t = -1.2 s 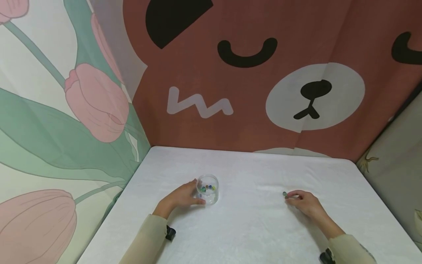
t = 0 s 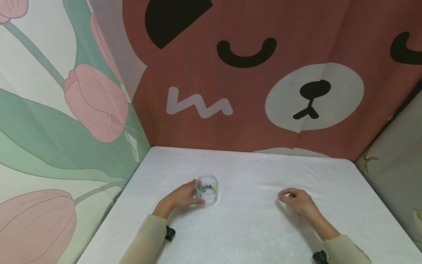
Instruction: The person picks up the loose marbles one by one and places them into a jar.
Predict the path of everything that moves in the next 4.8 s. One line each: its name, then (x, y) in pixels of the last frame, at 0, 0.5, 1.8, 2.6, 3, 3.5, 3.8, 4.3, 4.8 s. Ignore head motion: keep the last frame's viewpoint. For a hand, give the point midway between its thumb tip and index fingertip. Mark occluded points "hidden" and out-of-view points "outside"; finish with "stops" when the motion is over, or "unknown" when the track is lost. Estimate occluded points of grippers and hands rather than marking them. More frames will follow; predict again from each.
pale glass marble: (279, 196) (272, 195) (248, 190) (235, 186) (226, 184) (216, 183) (212, 183) hidden hidden
right hand: (281, 197) (273, 196) (249, 191) (236, 187) (227, 186) (217, 184) (213, 184) stops

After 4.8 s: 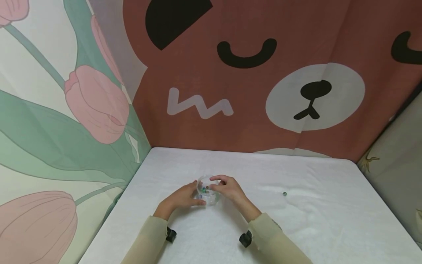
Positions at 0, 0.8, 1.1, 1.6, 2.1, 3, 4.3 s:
right hand: (212, 184) (225, 184) (232, 185) (248, 187) (266, 188) (286, 190) (287, 194)

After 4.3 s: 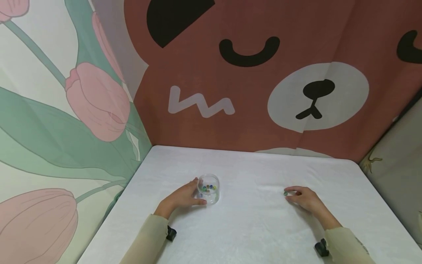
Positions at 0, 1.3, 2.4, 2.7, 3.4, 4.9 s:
green glass marble: (286, 194) (278, 193) (254, 190) (245, 188) (228, 185) (211, 183)
right hand: (288, 194) (282, 195) (255, 191) (246, 190) (230, 186) (213, 185)

